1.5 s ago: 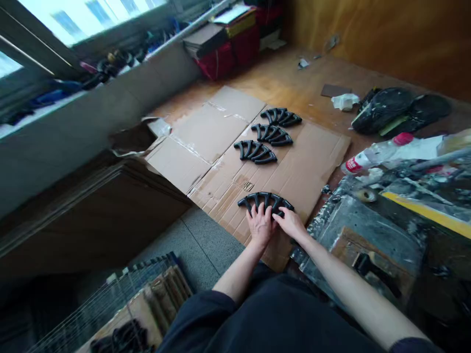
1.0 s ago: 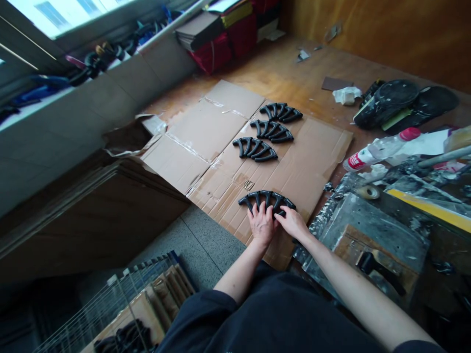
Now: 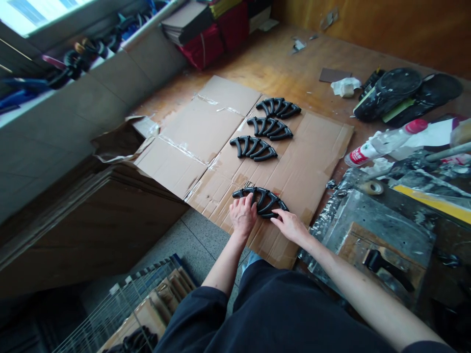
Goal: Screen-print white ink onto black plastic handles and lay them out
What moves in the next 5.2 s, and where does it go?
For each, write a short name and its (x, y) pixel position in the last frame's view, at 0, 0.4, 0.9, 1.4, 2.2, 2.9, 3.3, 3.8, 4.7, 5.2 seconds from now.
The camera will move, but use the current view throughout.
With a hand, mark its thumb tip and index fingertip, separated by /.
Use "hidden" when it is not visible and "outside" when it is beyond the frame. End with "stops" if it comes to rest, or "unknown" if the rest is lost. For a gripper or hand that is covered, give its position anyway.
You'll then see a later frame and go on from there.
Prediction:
bunch of black plastic handles: (268, 202) (269, 201) (268, 202) (260, 191) (251, 177) stops
black plastic handle: (239, 194) (239, 194) (241, 199) (242, 186) (234, 170) stops
black plastic handle: (249, 193) (250, 196) (272, 238) stops
black plastic handle: (388, 269) (388, 269) (388, 269) (388, 269) (388, 269) (388, 269) (388, 269) (388, 269) (388, 269) (369, 256)
yellow-edged printing screen: (440, 190) (440, 190) (440, 190) (440, 190) (440, 190) outside (386, 270) (391, 273) outside outside
ink-covered squeegee: hidden hidden hidden hidden outside outside (442, 252) (437, 301) outside outside
left hand: (255, 204)/(252, 195) (254, 203)/(250, 197) (253, 217)/(248, 209) (244, 194)/(243, 189) (274, 232)/(267, 224) outside (367, 264)/(355, 242) (361, 260)/(350, 241) outside (430, 312)/(411, 307)
right hand: (272, 218)/(271, 212) (275, 217)/(272, 211) (275, 210)/(272, 210) (261, 201)/(262, 198) (345, 234)/(336, 226) outside (434, 263)/(436, 255) (440, 312)/(423, 306) unknown

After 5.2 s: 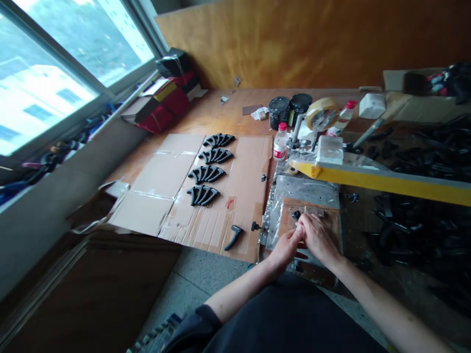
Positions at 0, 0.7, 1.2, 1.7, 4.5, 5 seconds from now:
black plastic handle: (234, 237) (234, 237) (234, 237) (234, 237) hidden (287, 239)
black plastic handle: (297, 217) (288, 222) (240, 208) (228, 203) hidden (187, 200)
white wiping cloth: hidden hidden hidden hidden (348, 160) (368, 207)
left hand: (301, 227)/(309, 234) (297, 238)/(293, 235) (240, 215)/(235, 213) (229, 207)/(229, 207) unknown
right hand: (300, 221)/(302, 227) (301, 228)/(302, 233) (287, 223)/(288, 227) (272, 219)/(275, 223) (357, 156)/(357, 157) (371, 203)/(368, 197)

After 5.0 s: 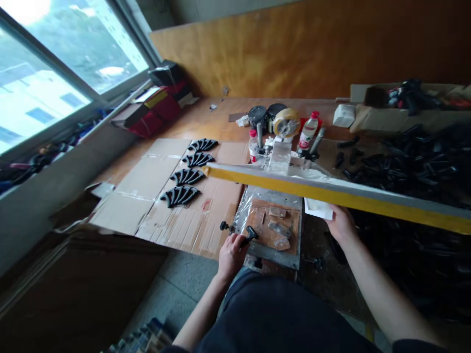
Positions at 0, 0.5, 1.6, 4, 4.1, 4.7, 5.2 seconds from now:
black plastic handle: (248, 237) (234, 242) (241, 239) hidden hidden hidden hidden
white wiping cloth: (319, 208) (248, 229) (253, 229) (322, 164) (322, 164) hidden hidden
right hand: (321, 204)/(322, 198) (250, 240)/(239, 232) (261, 227)/(254, 223) (355, 188)/(352, 182) (411, 221)/(405, 212) (430, 283)/(442, 286) (365, 251)/(381, 253)

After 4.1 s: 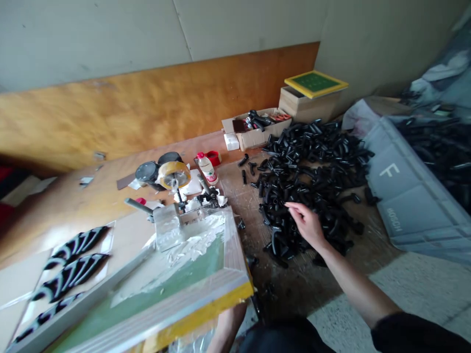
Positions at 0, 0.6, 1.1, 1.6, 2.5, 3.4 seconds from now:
yellow-edged printing screen: (162, 282) (162, 282) (162, 282) (162, 282) (162, 282) (180, 341)
black plastic handle: hidden hidden hidden (281, 235) (192, 310) hidden
right hand: (291, 211)/(286, 205) (327, 238)/(334, 232) (291, 245)/(301, 235) (286, 239)/(279, 238) (216, 291)/(203, 292) (242, 236)/(242, 230)

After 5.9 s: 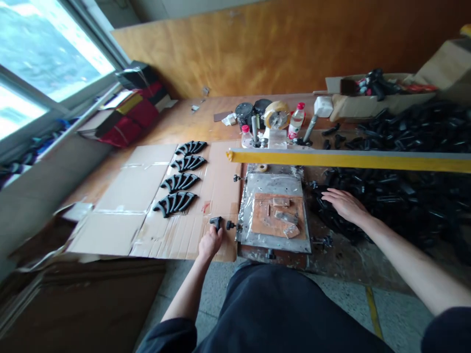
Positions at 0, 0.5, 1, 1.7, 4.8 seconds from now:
yellow-edged printing screen: (331, 158) (331, 158) (292, 213) (285, 210) (287, 210)
ink-covered squeegee: (278, 143) (278, 143) (278, 143) (285, 217) (275, 186)
black plastic handle: hidden (267, 213) hidden hidden (207, 231)
right hand: (333, 202)/(319, 199) (280, 211)/(271, 208) (322, 188)/(321, 187) (294, 218)/(286, 222) (275, 191)/(275, 184)

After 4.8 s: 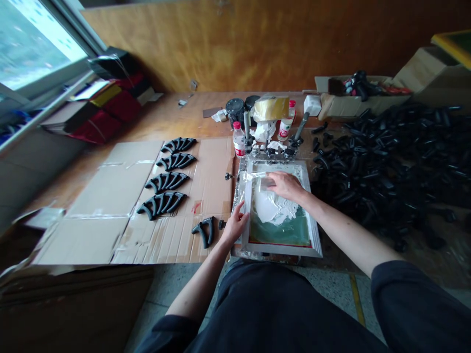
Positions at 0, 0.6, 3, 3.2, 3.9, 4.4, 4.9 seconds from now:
yellow-edged printing screen: (280, 207) (281, 206) (303, 188) (283, 209) (310, 180) (283, 208) (278, 206)
ink-covered squeegee: (268, 183) (269, 208) (273, 156) (273, 156) (273, 156) (273, 156) (271, 209)
left hand: (250, 213)/(244, 203) (249, 213)/(244, 204) (233, 170)/(249, 174) (244, 204)/(246, 199) (235, 167)/(248, 167) (246, 206)/(245, 198) (248, 210)/(244, 199)
right hand: (269, 188)/(268, 181) (281, 210)/(269, 209) (287, 207)/(281, 201) (322, 181)/(314, 178) (264, 232)/(258, 217) (302, 174)/(305, 158) (279, 210)/(271, 212)

